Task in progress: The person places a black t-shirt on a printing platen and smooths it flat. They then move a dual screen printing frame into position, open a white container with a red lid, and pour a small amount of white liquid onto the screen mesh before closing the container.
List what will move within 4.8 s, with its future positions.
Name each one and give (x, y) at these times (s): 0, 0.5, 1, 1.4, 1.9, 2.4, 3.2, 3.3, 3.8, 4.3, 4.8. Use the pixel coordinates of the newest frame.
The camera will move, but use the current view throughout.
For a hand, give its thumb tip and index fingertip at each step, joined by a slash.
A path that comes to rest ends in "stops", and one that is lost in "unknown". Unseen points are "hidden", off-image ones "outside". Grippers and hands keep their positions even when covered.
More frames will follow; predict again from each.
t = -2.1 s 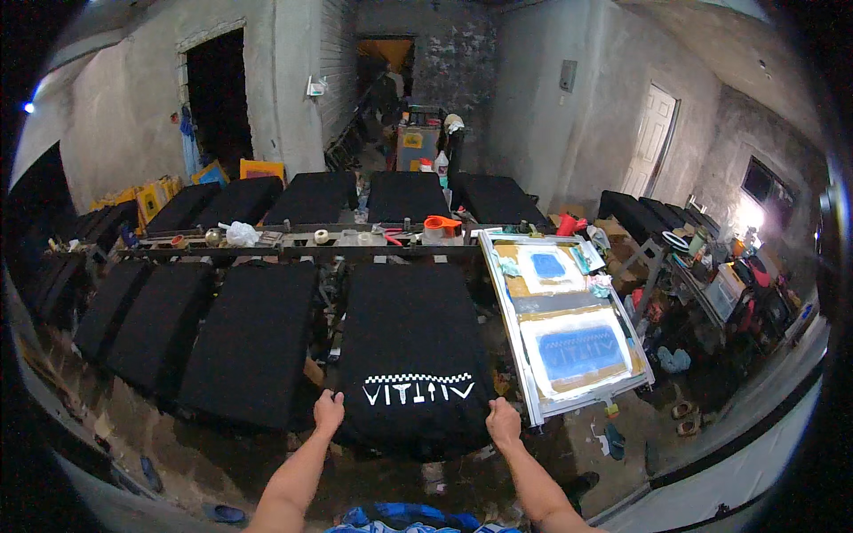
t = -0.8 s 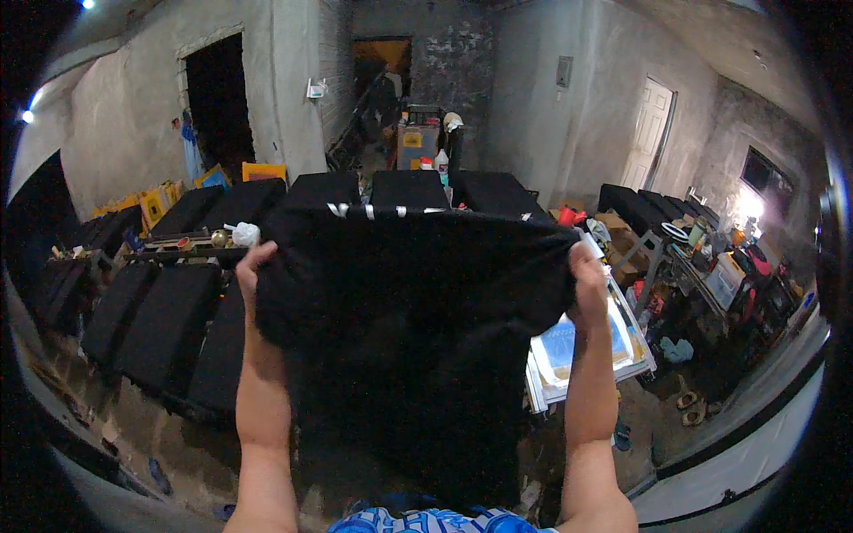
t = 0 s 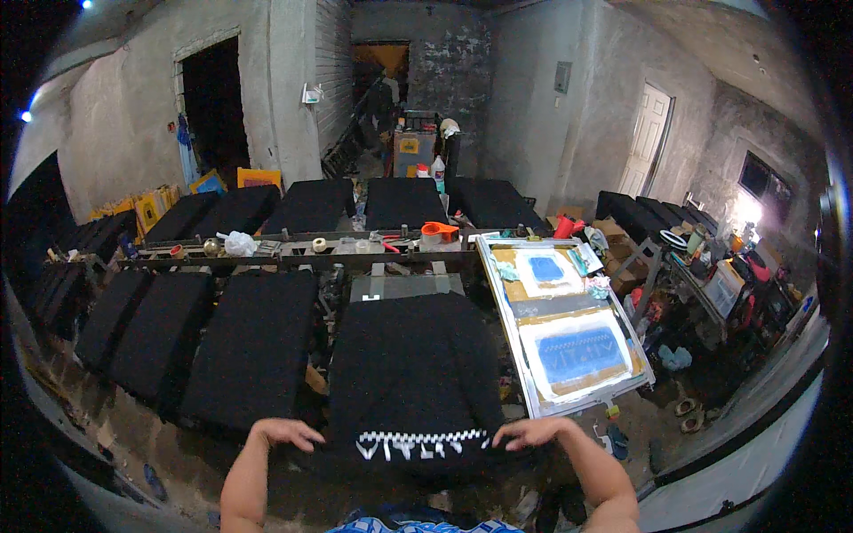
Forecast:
black t-shirt with white print: (414, 384) (410, 375) (411, 384) (443, 398) (430, 445) (416, 436) (424, 420) (424, 417) (407, 454) (421, 463) (412, 462)
left hand: (313, 453)/(322, 444) (328, 374)/(343, 383) (351, 350)/(353, 349) (401, 379)/(404, 345) (366, 447)/(389, 433) (350, 419)/(336, 410) (352, 384)/(354, 379) (354, 386)/(357, 381) (370, 437)/(372, 418) (336, 469)/(341, 467) (336, 454)/(337, 450)
right hand: (505, 451)/(492, 445) (451, 434)/(449, 432) (433, 397)/(431, 405) (422, 420)/(418, 410) (476, 432)/(477, 419) (470, 415)/(457, 403) (474, 362)/(471, 344) (470, 361)/(469, 340) (449, 460)/(457, 452) (509, 453)/(513, 449) (488, 429)/(489, 433)

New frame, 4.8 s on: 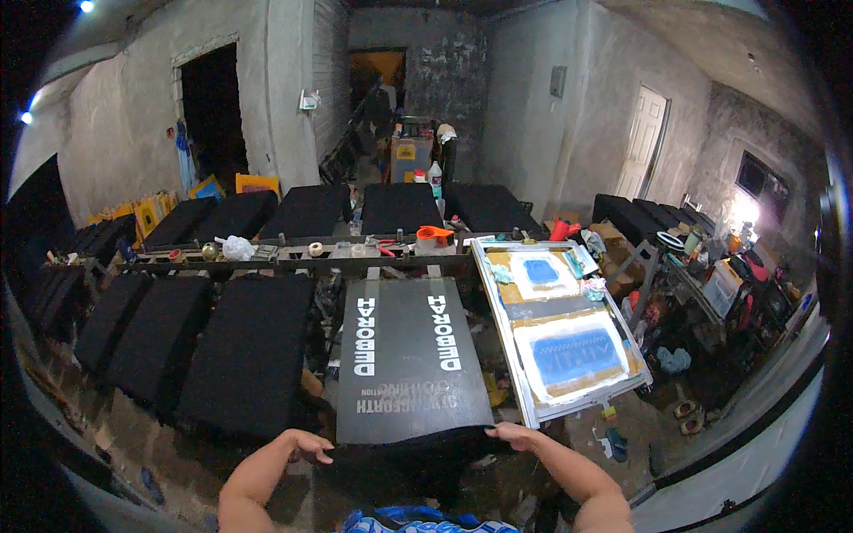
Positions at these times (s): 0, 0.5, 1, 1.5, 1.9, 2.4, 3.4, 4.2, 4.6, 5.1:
black t-shirt with white print: (407, 466) (408, 438) (411, 432) (407, 419) (405, 392) (409, 370) (406, 337) (402, 351) stops
left hand: (331, 459)/(332, 455) (348, 422)/(352, 420) (347, 416)/(344, 412) (337, 404)/(332, 398) (327, 345)/(326, 336) (338, 303)/(333, 300) (356, 278)/(350, 269) (340, 327)/(334, 316) (337, 380)/(334, 371) (334, 441)/(339, 443)
right hand: (483, 433)/(484, 437) (489, 412)/(494, 415) (488, 390)/(494, 387) (476, 364)/(480, 364) (473, 336)/(477, 335) (465, 294)/(466, 297) (454, 281)/(462, 262) (455, 324)/(460, 311) (464, 361)/(476, 346) (478, 441)/(478, 430)

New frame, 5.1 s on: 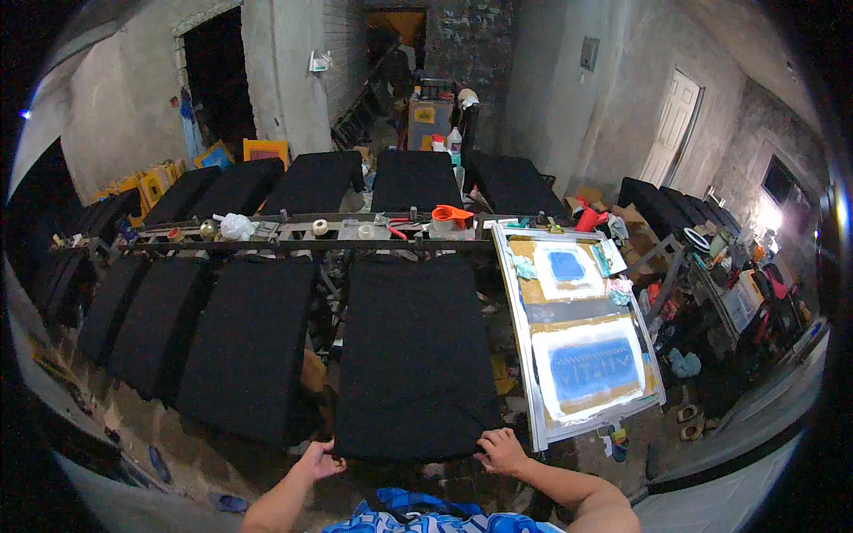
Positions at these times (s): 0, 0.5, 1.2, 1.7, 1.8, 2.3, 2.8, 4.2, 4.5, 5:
black t-shirt with white print: (414, 356) (414, 360) (416, 365) (413, 372) (412, 377) (412, 363) (412, 352) (411, 336) (410, 340) (412, 348)
left hand: (334, 439)/(339, 441) (327, 442)/(328, 446) (332, 431)/(335, 421) (314, 434)/(315, 429) (314, 440)/(315, 437) (331, 394)/(329, 389) (350, 305)/(350, 303) (362, 262)/(362, 254) (363, 275)/(355, 260) (353, 320)/(341, 313)
right hand: (481, 452)/(482, 443) (504, 452)/(506, 447) (498, 449)/(510, 420) (504, 468)/(509, 439) (505, 475)/(508, 447) (489, 412)/(493, 402) (469, 312)/(471, 307) (461, 265)/(466, 264) (454, 275)/(462, 267) (460, 319)/(474, 306)

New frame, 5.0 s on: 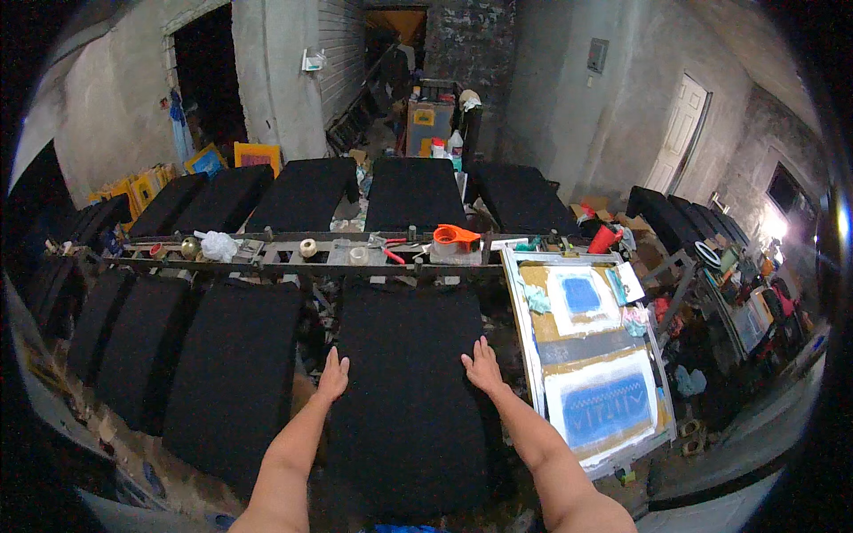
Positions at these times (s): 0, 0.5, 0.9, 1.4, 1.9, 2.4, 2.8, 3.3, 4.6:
black t-shirt with white print: (412, 389) (415, 401) (415, 403) (417, 407) (412, 410) (413, 408) (418, 410) (413, 404) (413, 413)
left hand: (347, 359)/(333, 348) (333, 449)/(324, 440) (329, 476)/(341, 470) (334, 481)/(314, 464) (327, 489)/(300, 465) (335, 492)/(305, 471) (337, 488)/(312, 470) (327, 482)/(304, 466) (338, 489)/(305, 471)
right hand: (465, 357)/(480, 342) (492, 446)/(504, 431) (508, 470)/(501, 471) (509, 473)/(517, 456) (508, 474)/(517, 457) (509, 477)/(522, 459) (514, 481)/(529, 461) (507, 472)/(509, 464) (512, 478)/(526, 459)

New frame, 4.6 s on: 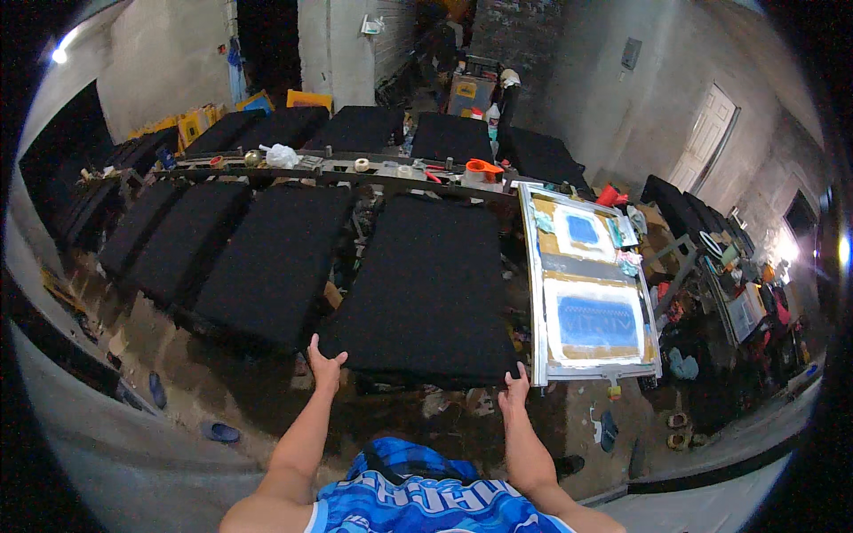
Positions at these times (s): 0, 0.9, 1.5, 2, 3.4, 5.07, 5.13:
black t-shirt with white print: (426, 286) (433, 286) (434, 289) (432, 288) (429, 261) (430, 248) (429, 249)
left hand: (345, 355)/(319, 335) (394, 376)/(391, 375) (389, 384)/(389, 379) (388, 385)/(388, 382) (372, 214)/(371, 216) (385, 192)/(381, 190) (385, 193)/(381, 191)
right hand: (504, 375)/(519, 361) (448, 378)/(450, 375) (451, 389)/(453, 389) (447, 389)/(453, 390) (490, 222)/(492, 221) (486, 208)/(490, 210) (485, 210)/(490, 213)

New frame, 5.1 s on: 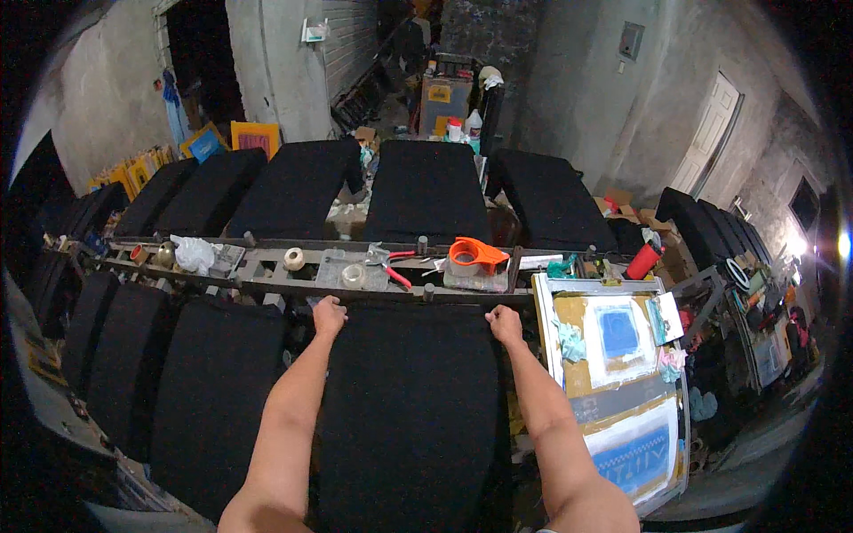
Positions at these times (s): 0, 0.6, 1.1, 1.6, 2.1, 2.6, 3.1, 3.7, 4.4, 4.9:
black t-shirt with white print: (413, 406) (416, 427) (417, 457) (418, 473) (420, 469) (419, 468) (421, 469) (418, 473) (418, 458) (421, 468)
left hand: (343, 305)/(338, 300) (331, 365)/(330, 361) (325, 446)/(325, 441) (314, 522)/(313, 518) outside outside outside (396, 522)/(395, 500) outside/(478, 521) (381, 489)/(365, 470)
right hand: (488, 314)/(494, 315) (501, 363)/(501, 362) (499, 435)/(511, 422) outside outside outside outside outside outside outside

